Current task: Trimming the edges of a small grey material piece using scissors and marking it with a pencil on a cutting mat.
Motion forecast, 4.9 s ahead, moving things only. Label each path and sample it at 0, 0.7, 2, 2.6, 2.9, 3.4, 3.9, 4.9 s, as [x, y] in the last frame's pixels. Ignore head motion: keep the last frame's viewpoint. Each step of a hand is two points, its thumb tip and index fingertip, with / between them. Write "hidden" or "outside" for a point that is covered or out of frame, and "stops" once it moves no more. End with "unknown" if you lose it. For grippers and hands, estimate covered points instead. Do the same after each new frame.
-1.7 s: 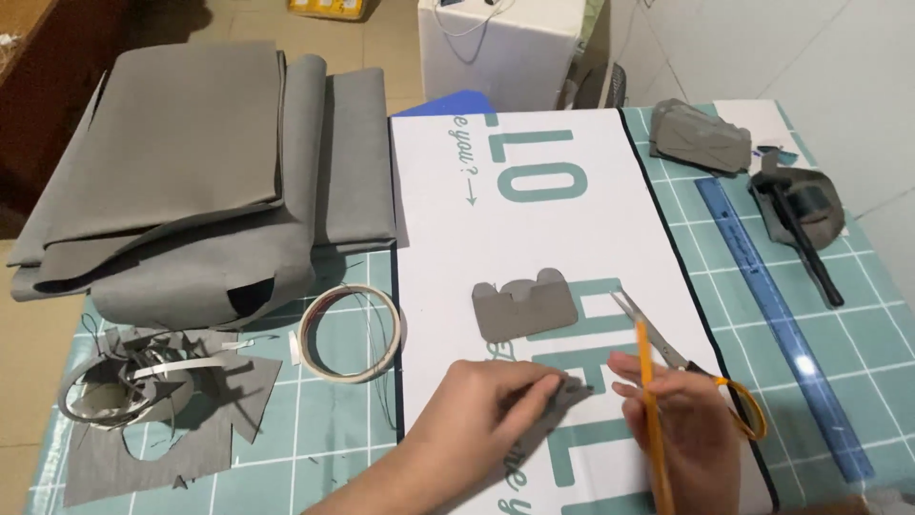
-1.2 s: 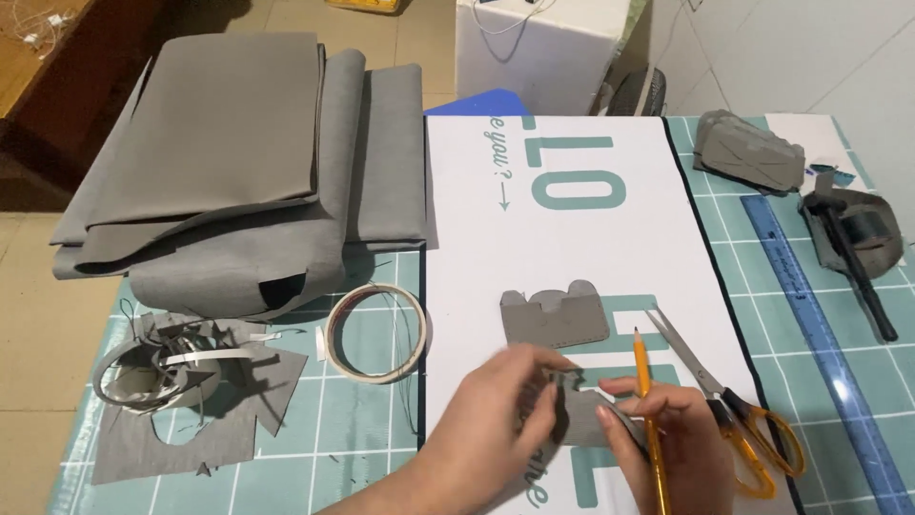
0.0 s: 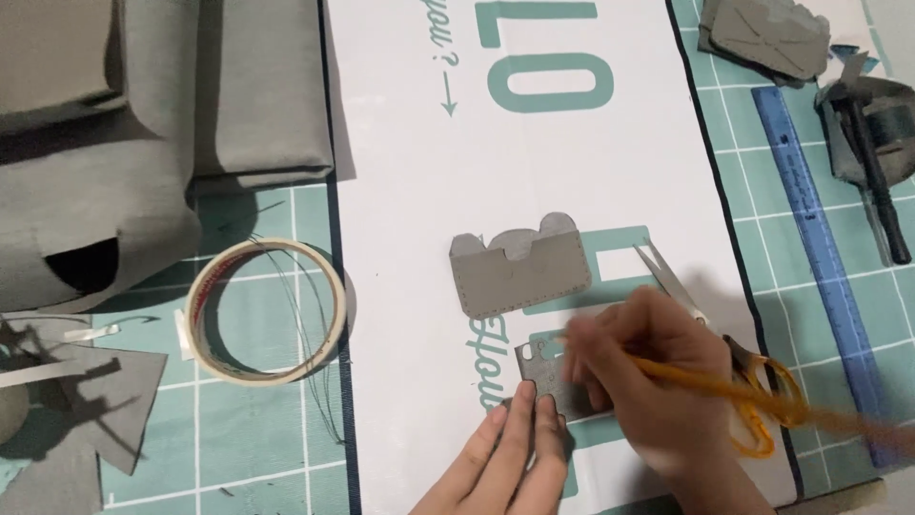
orange pencil: [743, 393] [758, 350] [726, 400] [724, 400] [718, 397] [716, 396] [748, 419] [739, 412]
left hand: [555, 460]/[560, 413] [567, 470]/[560, 421] [574, 473]/[548, 446] [573, 471]/[554, 436] [575, 474]/[558, 433] [572, 471]/[557, 435] [570, 469]/[549, 442] [566, 467]/[550, 444]
right hand: [572, 325]/[608, 359] [621, 288]/[660, 362] [591, 320]/[633, 383] [597, 317]/[628, 381] [595, 317]/[637, 380] [600, 319]/[628, 383] [603, 330]/[643, 394] [605, 326]/[642, 388]

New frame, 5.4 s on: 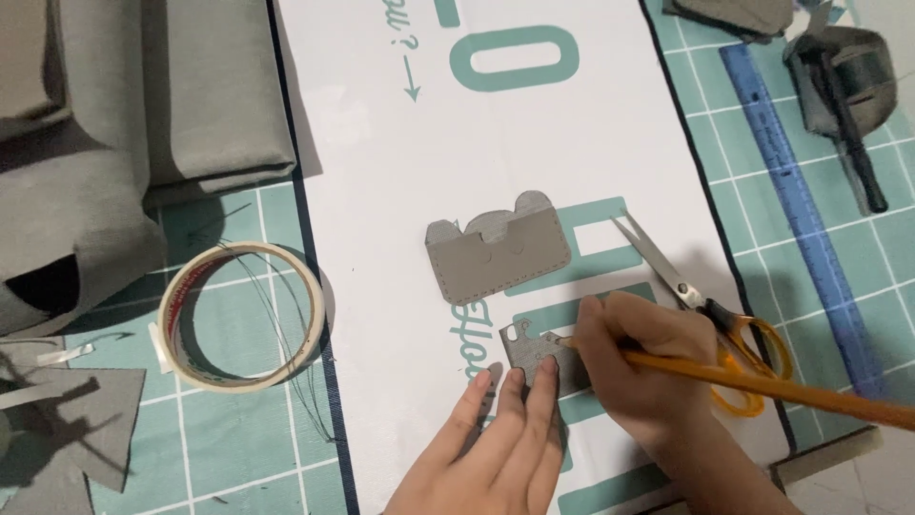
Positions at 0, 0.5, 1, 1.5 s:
orange pencil: [741, 381] [807, 282] [783, 238] [783, 238]
notched grey material scrap: [552, 360] [567, 379] [558, 359] [560, 370]
left hand: [558, 448]/[543, 415] [531, 380]/[524, 343] [542, 363]/[512, 317] [514, 378]/[542, 315]
right hand: [594, 298]/[634, 361] [758, 187]/[767, 180] [758, 319]/[770, 297] [727, 370]/[752, 348]

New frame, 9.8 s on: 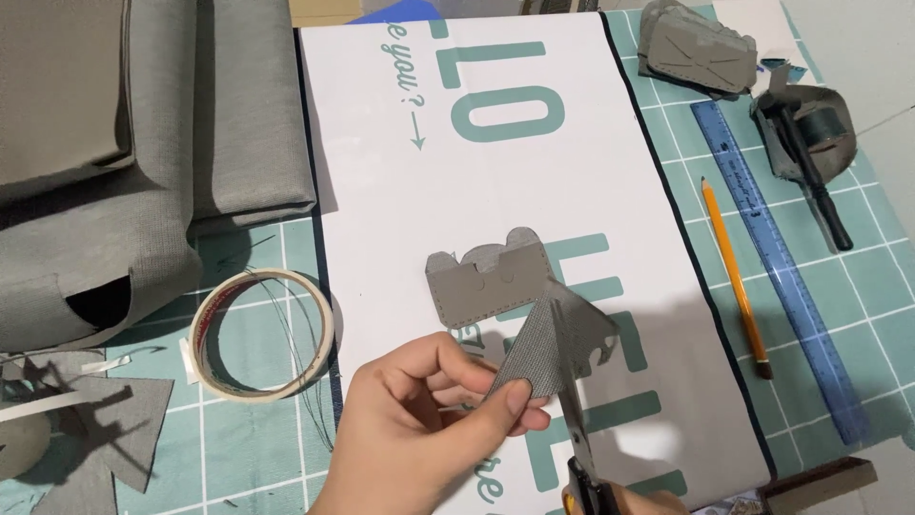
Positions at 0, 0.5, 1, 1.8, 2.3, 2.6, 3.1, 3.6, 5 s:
orange-handled scissors: hidden hidden [566, 356] [604, 259] [615, 257] [646, 225] [619, 229] [630, 225] [551, 418]
notched grey material scrap: [555, 343] [534, 328] [461, 284] [465, 312] [464, 304] [24, 238] [91, 449] [141, 477] [141, 477]
tiny grey material cutout: hidden hidden hidden hidden hidden hidden hidden [489, 312] [506, 362]
left hand: [524, 392]/[486, 404] [494, 388]/[468, 394] [445, 346]/[412, 371] [462, 322]/[431, 351] [453, 317]/[423, 343] [76, 257]/[44, 282] [45, 459]/outside [479, 341]/[478, 300] [502, 368]/[504, 373]

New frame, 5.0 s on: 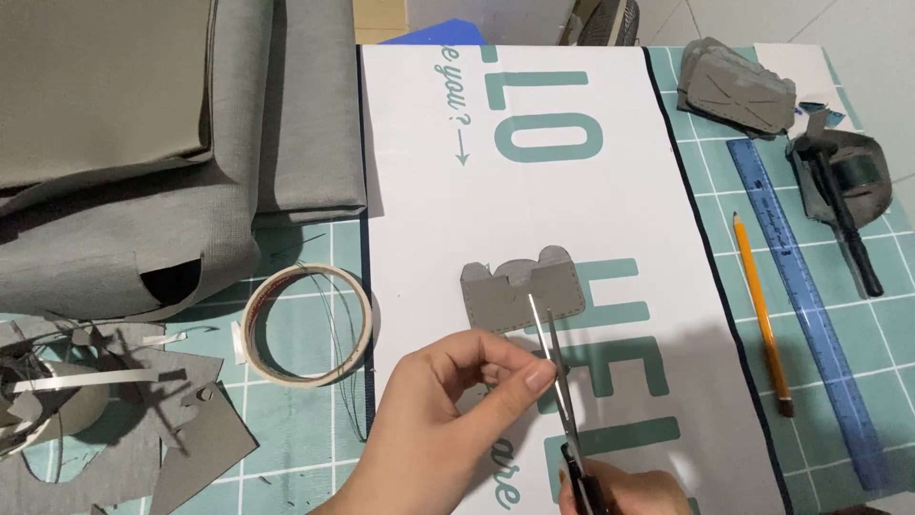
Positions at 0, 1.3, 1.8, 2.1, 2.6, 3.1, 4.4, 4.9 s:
orange-handled scissors: [570, 433] hidden hidden hidden [723, 371] [725, 363] [656, 333] [666, 355]
tiny grey material cutout: [549, 366] hidden hidden hidden [581, 427] [570, 421] [577, 431] [562, 385]
left hand: [546, 371]/[546, 377] [504, 392]/[489, 404] [513, 368]/[506, 365] [501, 373]/[503, 374] [587, 441]/[590, 431] [573, 423]/[563, 402] [570, 438]/[566, 443] [556, 394]/[560, 389]

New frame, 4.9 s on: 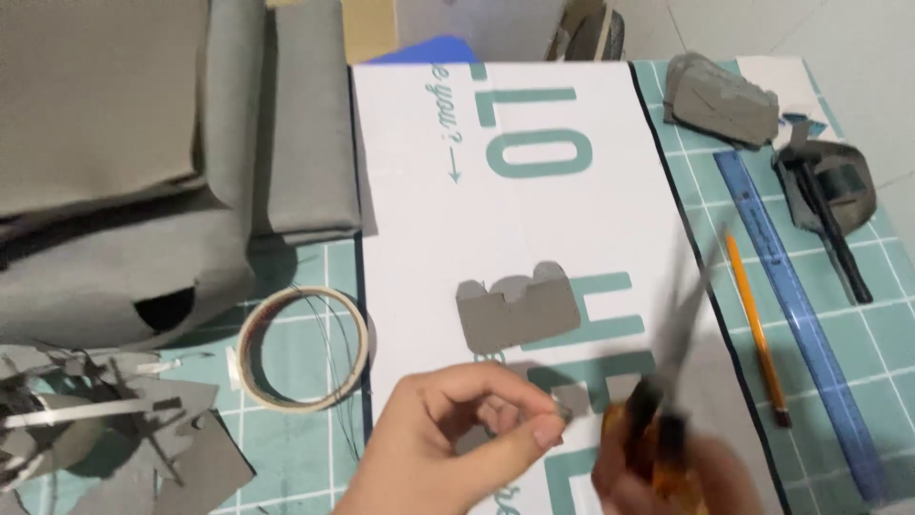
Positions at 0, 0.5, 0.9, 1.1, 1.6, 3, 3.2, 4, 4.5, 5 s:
orange-handled scissors: [666, 375] [585, 440] [599, 462] [602, 461] [607, 463] [594, 453] [586, 448] [579, 453] [584, 459] [588, 461]
tiny grey material cutout: [565, 413] [562, 406] [571, 422] [572, 424] [573, 430] [567, 418] [559, 402] [547, 398] stops
left hand: [559, 423]/[563, 418] [561, 414]/[559, 417] [566, 433]/[562, 436] [567, 432]/[567, 435] [566, 436]/[566, 443] [566, 433]/[562, 418] [552, 419]/[552, 407] [537, 412]/[543, 408] stops
right hand: [553, 472]/[571, 467] outside/[571, 514] outside outside outside outside outside outside outside outside

